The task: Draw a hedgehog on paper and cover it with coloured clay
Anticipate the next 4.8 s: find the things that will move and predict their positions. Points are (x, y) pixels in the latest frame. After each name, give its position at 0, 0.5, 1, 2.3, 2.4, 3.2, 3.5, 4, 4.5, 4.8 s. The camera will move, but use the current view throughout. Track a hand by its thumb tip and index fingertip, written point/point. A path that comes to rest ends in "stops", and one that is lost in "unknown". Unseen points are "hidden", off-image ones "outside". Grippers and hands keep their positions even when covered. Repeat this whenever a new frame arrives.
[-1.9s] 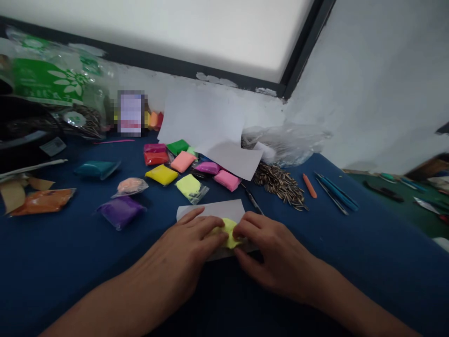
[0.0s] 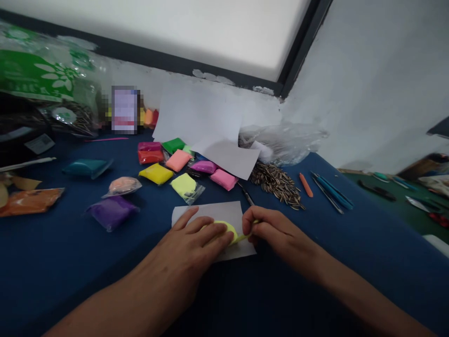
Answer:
small scrap of yellow-green clay: (253, 227) (252, 232) (260, 221) hidden hidden (257, 236) hidden hidden hidden hidden
left hand: (201, 260)/(235, 239) (205, 260)/(238, 241) (209, 261)/(237, 243) (208, 259)/(237, 238) (208, 258)/(237, 237) (197, 247)/(228, 238) (206, 242)/(226, 224) (196, 242)/(220, 212) (192, 246)/(220, 220) (198, 253)/(219, 223)
right hand: (253, 230)/(246, 237) (238, 234)/(238, 241) (244, 216)/(243, 222) (252, 247)/(239, 251) (253, 247)/(241, 251) (234, 247)/(242, 246) (228, 247)/(241, 245) (245, 238)/(246, 228) (241, 259)/(248, 269) (226, 250)/(234, 250)

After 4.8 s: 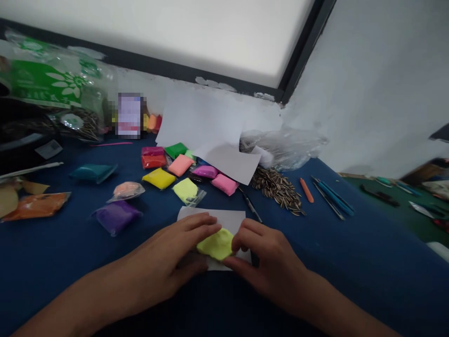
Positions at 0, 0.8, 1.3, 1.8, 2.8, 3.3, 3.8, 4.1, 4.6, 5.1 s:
small scrap of yellow-green clay: hidden (245, 222) hidden hidden (241, 248) (238, 252) hidden hidden hidden hidden
left hand: (199, 258)/(220, 228) (199, 261)/(226, 235) (201, 259)/(225, 236) (201, 259)/(225, 238) (196, 260)/(221, 224) (197, 254)/(219, 227) (193, 248)/(217, 222) (192, 249)/(217, 222) (186, 243)/(214, 217) (183, 248)/(212, 220)
right hand: (226, 256)/(234, 256) (224, 251)/(228, 242) (220, 248)/(226, 241) (224, 256)/(231, 241) (229, 253)/(219, 253) (218, 272)/(212, 258) (207, 280)/(197, 250) (204, 286)/(201, 255) (205, 283)/(200, 249) (203, 282)/(198, 253)

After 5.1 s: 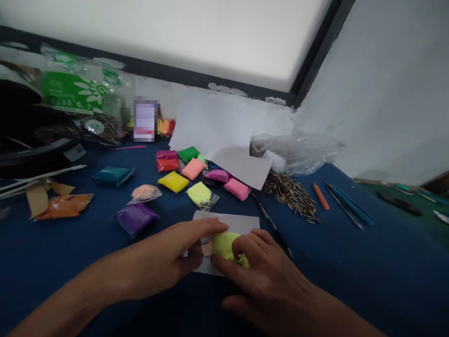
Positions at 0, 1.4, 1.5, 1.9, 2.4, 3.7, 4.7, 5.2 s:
left hand: (199, 253)/(226, 226) (198, 266)/(222, 242) (197, 267)/(219, 252) (199, 263)/(220, 260) (196, 265)/(219, 259) (205, 259)/(222, 255) (193, 265)/(224, 251) (198, 252)/(221, 249)
right hand: (220, 290)/(214, 260) (230, 274)/(214, 259) (230, 275)/(214, 261) (215, 281)/(211, 249) (212, 292)/(213, 257) (207, 296)/(211, 252) (220, 277)/(219, 242) (221, 290)/(219, 253)

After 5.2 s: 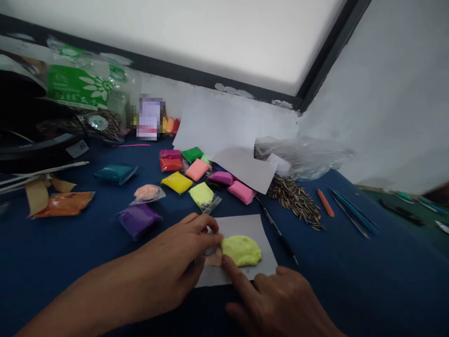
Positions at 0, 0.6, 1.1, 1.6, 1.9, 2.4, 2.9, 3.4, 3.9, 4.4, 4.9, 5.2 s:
left hand: (202, 259)/(226, 256) (205, 265)/(214, 252) (205, 265)/(217, 237) (204, 266)/(224, 240) (205, 261)/(228, 249) (202, 255)/(223, 258) (196, 257)/(228, 250) (197, 254)/(228, 245) (202, 258)/(226, 241) (203, 256)/(225, 247) (205, 267)/(224, 241) (204, 268)/(227, 246)
right hand: (226, 299)/(223, 259) (258, 250)/(241, 252) (240, 244)/(222, 250) (243, 240)/(219, 243) (248, 260)/(221, 261) (244, 251)/(223, 251) (248, 257)/(221, 259) (250, 250)/(222, 249) (247, 246)/(219, 243) (259, 249)/(233, 246) (250, 242)/(220, 237) (250, 254)/(224, 246)

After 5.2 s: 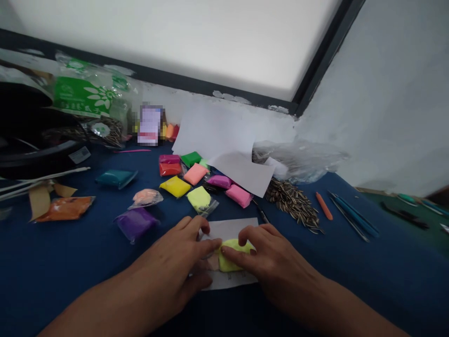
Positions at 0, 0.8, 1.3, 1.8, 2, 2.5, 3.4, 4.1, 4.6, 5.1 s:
small white drawing paper: (229, 253) (229, 253) (229, 253) (229, 253) (229, 253) (229, 254) (230, 255) (232, 252) (227, 243) (226, 243)
flattened yellow-green clay: (236, 255) (237, 255) (236, 254) (238, 255) (237, 256) (235, 256) (235, 257) (236, 255) (234, 245) (233, 244)
left hand: (200, 272)/(224, 250) (199, 273)/(224, 251) (198, 270)/(225, 250) (198, 274)/(226, 238) (195, 262)/(222, 234) (195, 255)/(220, 235) (203, 259)/(225, 234) (204, 272)/(239, 245) (204, 277)/(242, 251) (207, 252)/(228, 233)
right hand: (246, 258)/(220, 249) (251, 252)/(223, 252) (235, 285)/(219, 267) (258, 245)/(236, 240) (267, 242)/(246, 234) (263, 269)/(238, 245) (258, 259)/(257, 263) (261, 263)/(239, 251) (257, 258)/(245, 264) (272, 246)/(249, 234)

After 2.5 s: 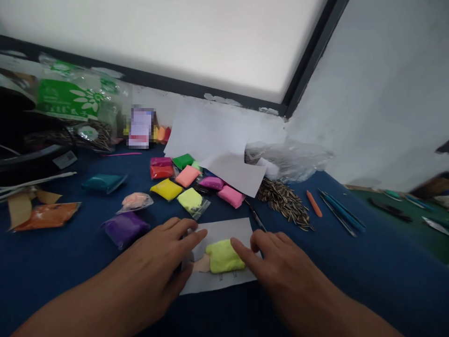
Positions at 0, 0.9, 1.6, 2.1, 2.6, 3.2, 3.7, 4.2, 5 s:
small white drawing paper: (220, 255) (221, 255) (223, 252) (218, 244) (218, 243) (218, 243) (219, 250) (219, 251) (217, 254)
flattened yellow-green clay: (227, 256) (227, 257) (228, 255) (225, 246) (225, 244) (225, 244) (225, 251) (225, 251) (221, 257)
left hand: (186, 257)/(211, 236) (194, 261)/(217, 234) (195, 274)/(230, 245) (195, 278)/(233, 251) (198, 253)/(219, 233) (192, 264)/(212, 220) (194, 264)/(212, 223) (192, 270)/(214, 226) (198, 278)/(221, 230)
right hand: (254, 267)/(230, 245) (250, 257)/(248, 262) (253, 262)/(231, 251) (248, 257)/(236, 263) (264, 244)/(241, 233) (264, 248)/(238, 230) (267, 252)/(237, 228) (259, 239)/(235, 219) (243, 267)/(223, 267)

